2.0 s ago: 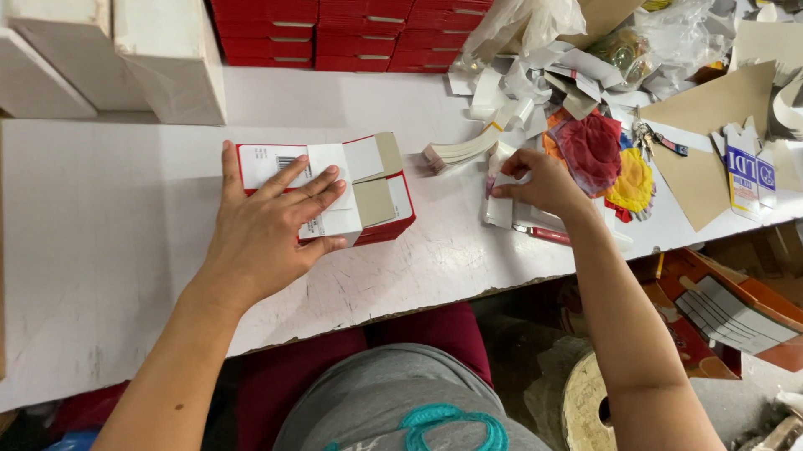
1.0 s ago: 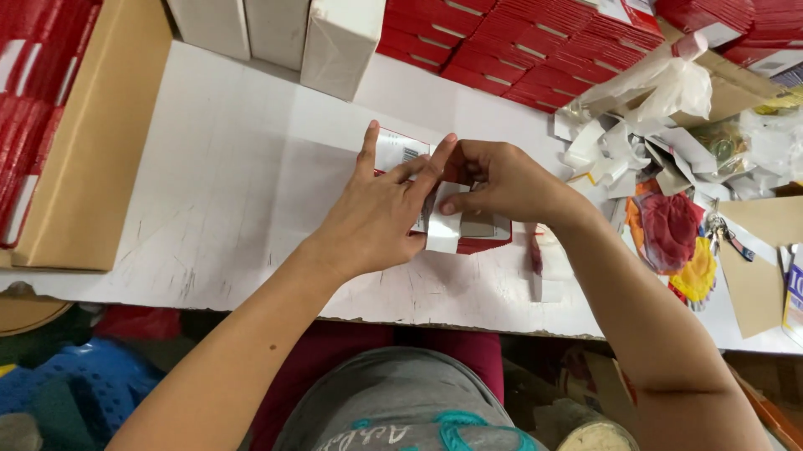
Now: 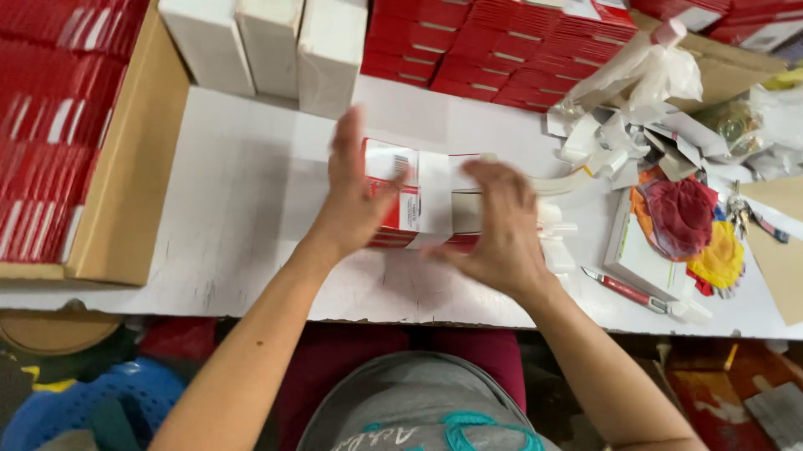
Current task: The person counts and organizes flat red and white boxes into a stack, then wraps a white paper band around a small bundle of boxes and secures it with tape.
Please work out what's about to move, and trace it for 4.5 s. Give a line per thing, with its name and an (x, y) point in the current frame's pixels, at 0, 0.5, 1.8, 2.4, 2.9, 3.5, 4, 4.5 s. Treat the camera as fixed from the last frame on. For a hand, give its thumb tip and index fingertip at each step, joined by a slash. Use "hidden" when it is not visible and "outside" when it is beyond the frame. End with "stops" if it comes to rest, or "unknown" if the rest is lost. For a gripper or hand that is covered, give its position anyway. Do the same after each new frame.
bundle of red boxes with white paper band: (429, 197) (445, 279) (474, 250) (595, 63) hidden hidden outside outside
left hand: (419, 206)/(374, 116) (413, 338)/(364, 204) (456, 310)/(434, 237) (612, 130)/(520, 66) (463, 278)/(442, 202) (292, 306)/(290, 228) outside outside
right hand: (426, 250)/(458, 174) (479, 326)/(509, 220) (519, 343)/(533, 162) (677, 58)/(636, 54) unknown

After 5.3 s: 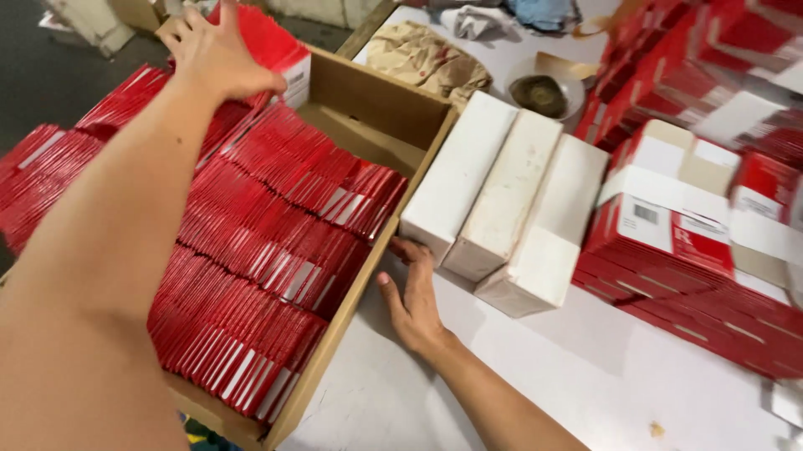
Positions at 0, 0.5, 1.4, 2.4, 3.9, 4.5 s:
fanned stack of flat red and white boxes: (266, 56) (343, 193) outside outside outside outside
right hand: (381, 273)/(397, 238) (453, 291)/(450, 260) outside outside outside outside

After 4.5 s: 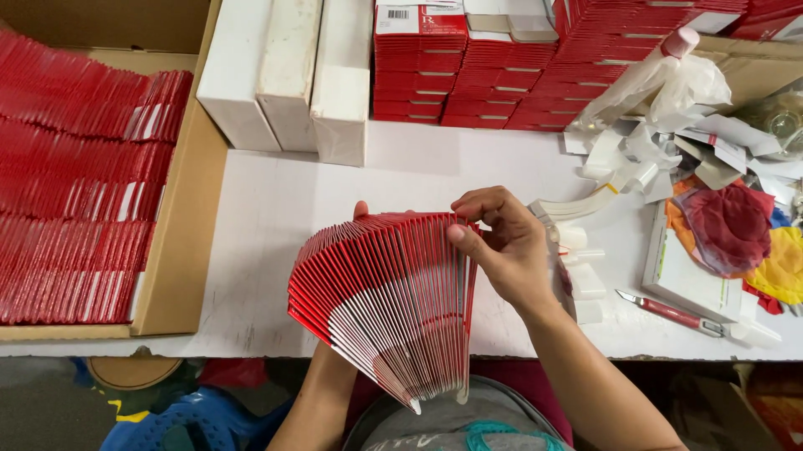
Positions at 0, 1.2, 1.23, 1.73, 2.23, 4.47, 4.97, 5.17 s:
fanned stack of flat red and white boxes: (391, 298) (394, 301) (394, 302) (397, 280) (361, 316) (376, 340) stops
left hand: (348, 254)/(371, 210) (361, 245)/(393, 220) (363, 247)/(392, 219) (321, 290)/(358, 212) (299, 357)/(306, 259) outside/(284, 434) outside/(299, 382) (272, 439)/(305, 367)
right hand: (454, 230)/(462, 212) (444, 232)/(447, 213) (444, 233)/(446, 213) (430, 216)/(409, 199) (376, 254)/(345, 250) (427, 279)/(412, 271) (417, 290)/(423, 270) (415, 289)/(424, 270)

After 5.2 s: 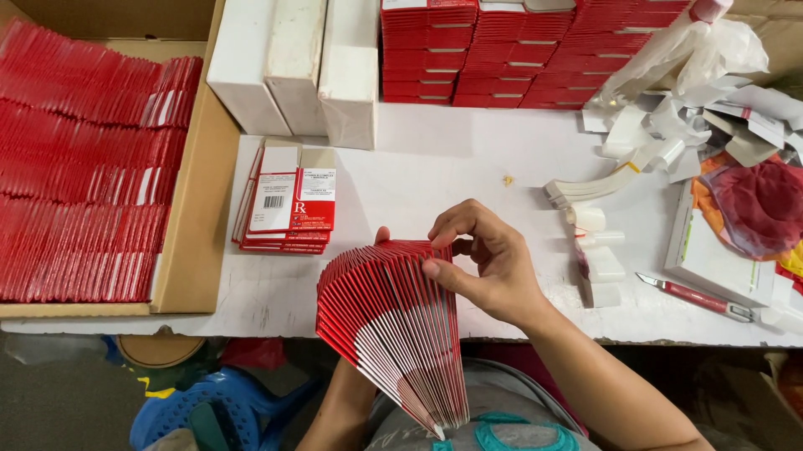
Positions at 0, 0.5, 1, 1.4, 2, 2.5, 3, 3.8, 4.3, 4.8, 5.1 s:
fanned stack of flat red and white boxes: (395, 323) (395, 322) (401, 324) (397, 304) (329, 313) (318, 316) (323, 314) (403, 325) (405, 330) stops
right hand: (428, 266)/(438, 248) (438, 261)/(422, 252) (426, 272)/(433, 249) (418, 271)/(410, 246) (321, 272)/(296, 253) (327, 99)/(308, 76) (320, 130)/(308, 105) (435, 285)/(421, 252) (447, 283)/(428, 272) (424, 291)/(432, 277) (429, 293)/(415, 287)

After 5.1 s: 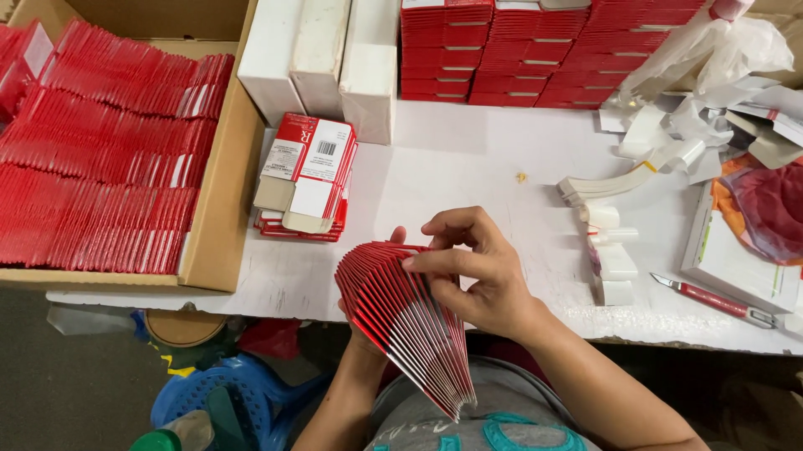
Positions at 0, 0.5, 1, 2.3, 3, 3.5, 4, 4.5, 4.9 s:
fanned stack of flat red and white boxes: (404, 313) (407, 315) (414, 303) (362, 288) (359, 305) (339, 310) (349, 297) (387, 309) (404, 313)
small batch of flat red and white boxes: hidden hidden hidden (412, 233) (359, 224) (306, 125) (291, 158) stops
left hand: (337, 301)/(400, 234) (336, 304)/(401, 237) (353, 309)/(401, 234) (314, 293)/(344, 255) (325, 304)/(351, 273) (307, 318)/(324, 275) (298, 297)/(333, 243) (341, 301)/(380, 240) (354, 302)/(399, 234)
right hand: (429, 271)/(414, 262) (415, 281)/(418, 258) (424, 273)/(413, 232) (383, 237)/(365, 215) (374, 206)/(341, 201) (300, 194)/(284, 187) (300, 196)/(290, 179) (400, 291)/(380, 248) (413, 280)/(423, 249)

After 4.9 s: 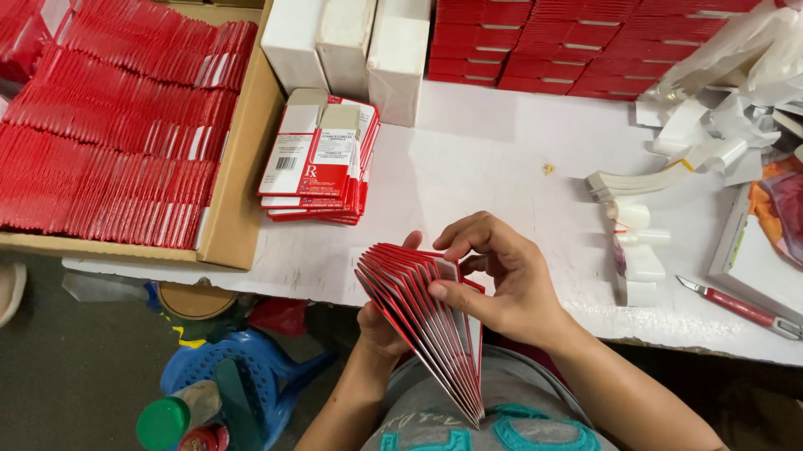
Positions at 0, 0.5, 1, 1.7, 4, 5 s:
fanned stack of flat red and white boxes: (424, 319) (423, 322) (425, 322) (434, 254) (328, 136) hidden
thick stack of flat red and white boxes: (23, 31) (23, 31) (23, 31) (23, 31) hidden (258, 164)
left hand: (371, 305)/(418, 234) (366, 311)/(418, 241) (362, 318)/(419, 243) (435, 293)/(405, 229) unknown
right hand: (437, 288)/(450, 256) (449, 291)/(421, 279) (427, 305)/(430, 276) (442, 276)/(447, 222) (440, 155)/(440, 163) (529, 142)/(473, 129)

